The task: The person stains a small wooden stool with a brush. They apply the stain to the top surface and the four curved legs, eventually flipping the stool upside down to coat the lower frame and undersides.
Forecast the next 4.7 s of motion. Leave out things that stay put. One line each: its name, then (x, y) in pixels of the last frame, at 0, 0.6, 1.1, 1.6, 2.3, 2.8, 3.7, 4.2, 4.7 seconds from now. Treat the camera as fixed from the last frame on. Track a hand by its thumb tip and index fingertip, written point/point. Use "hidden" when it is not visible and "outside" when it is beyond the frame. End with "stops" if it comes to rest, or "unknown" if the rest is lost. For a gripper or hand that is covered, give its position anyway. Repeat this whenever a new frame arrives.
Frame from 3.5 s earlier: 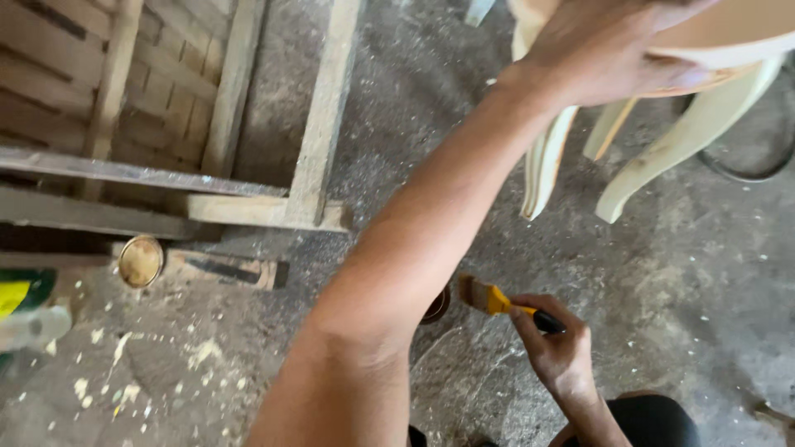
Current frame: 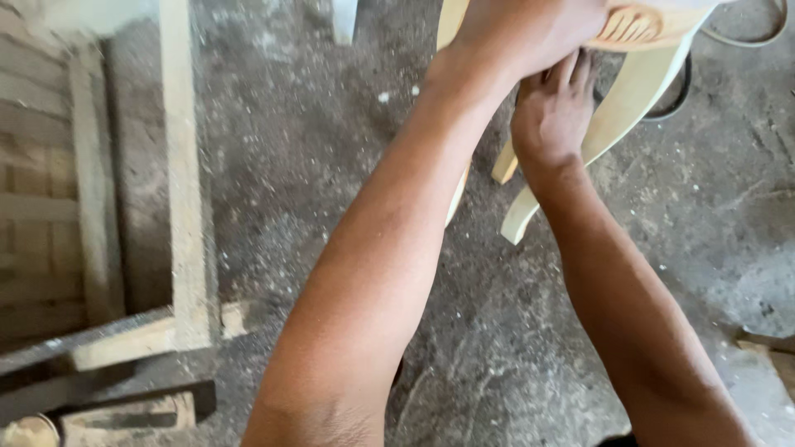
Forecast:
small round wooden stool: hidden (587, 63) (574, 61) (562, 49) (561, 57) (513, 86) (513, 43) (498, 49) (502, 24)
yellow and black paintbrush: hidden (517, 149) (499, 186) (487, 197) (486, 193) (475, 254) (463, 185) (466, 181) (457, 91)
right hand: (528, 89)/(541, 54) (490, 163)/(497, 158) (473, 211)/(480, 206) (470, 217)/(473, 209) (484, 219)/(483, 208) (485, 258)/(486, 249) (479, 212)/(474, 199) (498, 168)/(486, 158) (497, 116)/(485, 102)

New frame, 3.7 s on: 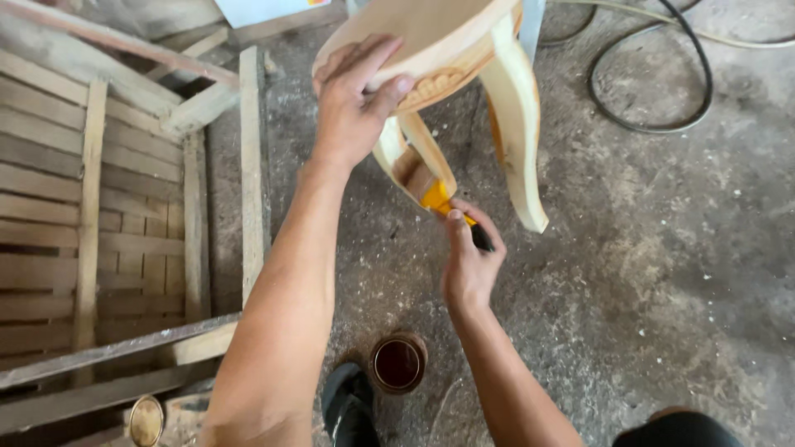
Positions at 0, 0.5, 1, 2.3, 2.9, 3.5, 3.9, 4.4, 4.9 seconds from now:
small round wooden stool: (441, 93) (436, 99) (433, 82) (423, 82) (432, 95) (429, 102) (408, 104) (482, 114) (517, 152)
yellow and black paintbrush: (441, 201) (438, 196) (421, 132) (435, 147) (537, 214) (553, 170) (474, 201) (550, 122) (524, 145)
left hand: (408, 87)/(395, 46) (398, 85)/(387, 46) (370, 81)/(366, 45) (372, 73)/(359, 37) (414, 109)/(394, 54) (398, 127)/(399, 84) (349, 129)/(353, 69) (375, 143)/(372, 121) (483, 272)/(481, 267)
right hand: (456, 221)/(453, 211) (458, 183)/(453, 177) (453, 144)/(447, 136) (464, 162)/(454, 153) (561, 210)/(558, 208) (528, 172)/(547, 175) (528, 148)/(496, 150) (598, 41)/(600, 42) (482, 152)/(503, 143)

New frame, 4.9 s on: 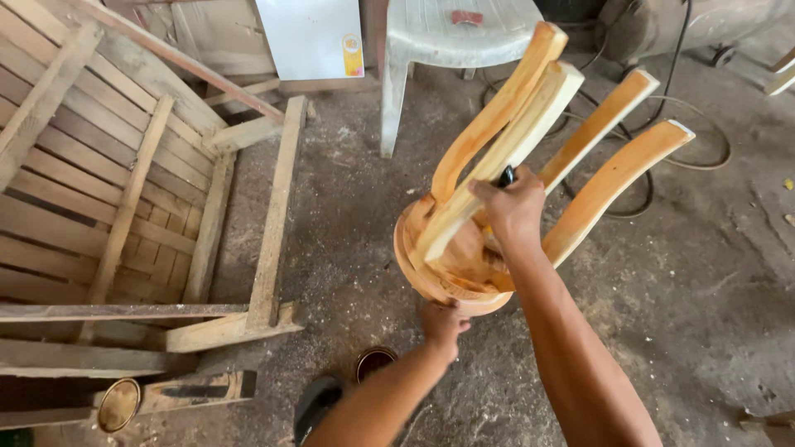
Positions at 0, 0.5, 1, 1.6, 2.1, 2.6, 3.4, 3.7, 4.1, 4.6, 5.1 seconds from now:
small round wooden stool: (497, 199) (476, 265) (492, 277) (479, 282) (479, 282) (479, 282) (479, 282) (479, 282) (486, 281) (463, 289) (452, 299)
yellow and black paintbrush: (504, 181) (467, 301) (455, 320) (450, 328) (433, 373) (389, 362) (444, 379) (512, 383) (471, 293) (444, 304) (446, 300)
left hand: (456, 302)/(455, 299) (476, 349)/(472, 346) (518, 420)/(500, 400) (401, 313)/(375, 328) (382, 264)/(375, 250) (394, 271)/(386, 259) (421, 271)/(415, 260) (430, 275)/(426, 263) (433, 287)/(431, 273) (444, 280)/(438, 251) (545, 257)/(516, 212)
right hand: (473, 181)/(490, 178) (448, 304)/(466, 289) (441, 318)/(460, 305) (441, 360)/(462, 312) (427, 382)/(426, 371) (383, 368)/(393, 358) (459, 384)/(464, 381) (530, 395)/(532, 392) (483, 307)/(492, 299) (446, 307)/(448, 301) (452, 299)/(466, 300)

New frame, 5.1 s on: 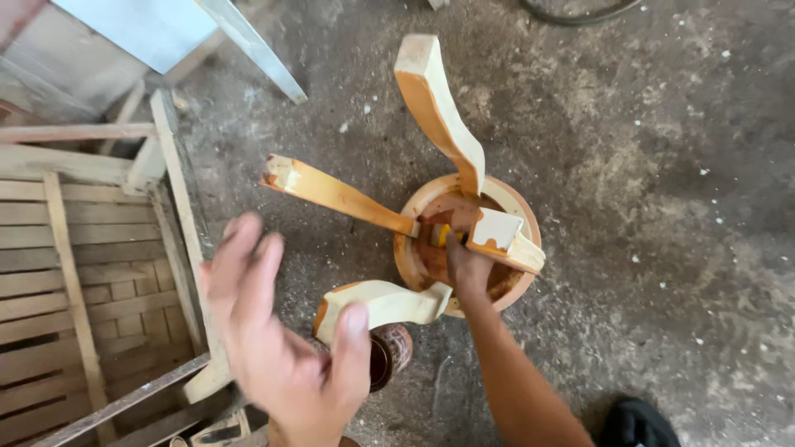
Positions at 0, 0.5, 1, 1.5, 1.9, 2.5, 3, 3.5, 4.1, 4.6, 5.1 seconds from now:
small round wooden stool: (447, 230) (452, 224) (453, 224) (452, 224) (458, 223) (455, 221) (459, 224) (458, 213) (455, 216) (432, 233) (432, 233)
yellow and black paintbrush: (441, 235) (428, 244) (430, 248) (442, 238) (437, 207) (435, 226) (426, 223) (448, 193) (420, 192) (433, 200) (455, 243)
left hand: (361, 285)/(276, 234) (435, 261)/(386, 189) (453, 270)/(402, 190) (458, 261)/(414, 181) (452, 256)/(405, 178) (446, 251)/(394, 179) (440, 253)/(391, 177) (438, 250)/(392, 178) (431, 244)/(386, 174) (245, 283)/(234, 233) (412, 338)/(367, 284)
right hand: (446, 231)/(466, 223) (433, 253)/(435, 240) (433, 253)/(443, 235) (444, 230)/(453, 227) (435, 201)/(453, 204) (427, 222)/(433, 215) (414, 215)/(419, 206) (421, 210)/(427, 201) (426, 221)/(428, 208) (424, 248)/(420, 229) (448, 248)/(463, 228)

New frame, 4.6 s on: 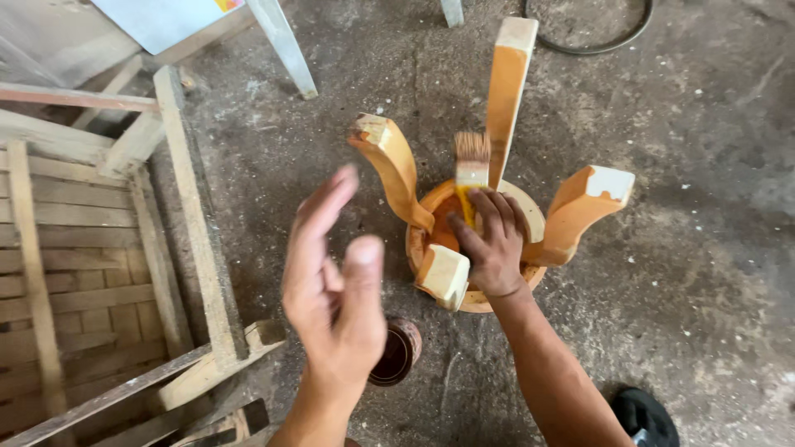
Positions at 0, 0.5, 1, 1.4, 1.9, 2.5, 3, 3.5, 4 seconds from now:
small round wooden stool: (475, 223) (475, 223) (475, 222) (457, 218) (460, 214) (462, 210) stops
yellow and black paintbrush: (468, 192) (464, 241) (474, 220) (457, 229) (453, 234) (454, 232) (423, 212) (460, 212) (468, 229)
left hand: (369, 240)/(350, 195) (465, 316)/(421, 265) (468, 277)/(439, 258) (406, 259)/(392, 243) (413, 263)/(390, 240) (416, 264)/(389, 243) (415, 262)/(388, 245) (416, 261)/(390, 247) (411, 260)/(390, 237)
right hand: (458, 237)/(456, 219) (458, 246)/(471, 228) (463, 231)/(474, 225) (435, 230)/(457, 214) (445, 222)/(451, 215) (446, 239)/(458, 235) (420, 217)/(425, 208) (449, 220)/(463, 210) (451, 235)/(467, 216)

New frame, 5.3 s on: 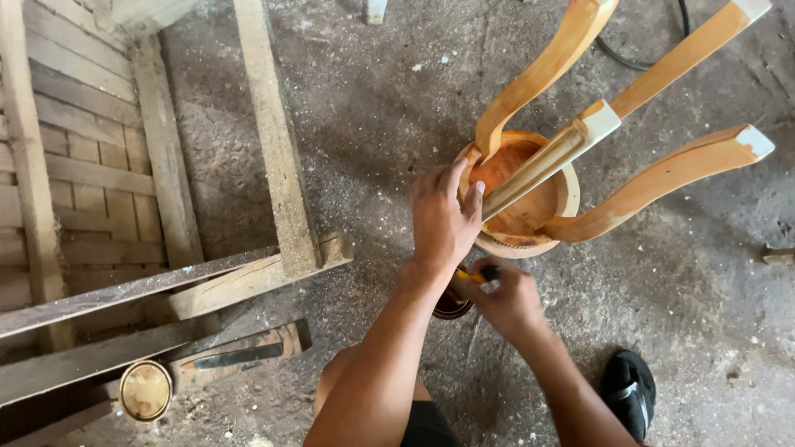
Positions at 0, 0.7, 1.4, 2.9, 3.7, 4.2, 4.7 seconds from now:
small round wooden stool: (553, 168) (542, 160) (549, 159) (560, 143) (539, 141) (530, 141) (531, 144)
yellow and black paintbrush: (470, 277) (533, 286) hidden hidden (520, 166) (517, 164) (526, 204)
left hand: (479, 184)/(464, 157) (494, 188)/(479, 165) (489, 185)/(474, 162) (502, 176)/(486, 148) (501, 169)/(482, 141) (498, 165)/(477, 137) (495, 162)/(474, 136)
right hand: (462, 284)/(476, 269) (557, 281)/(557, 278) (519, 181)/(533, 181) (502, 192)/(513, 181) (520, 165)/(527, 159) (508, 181)/(515, 177) (504, 173)/(504, 167)

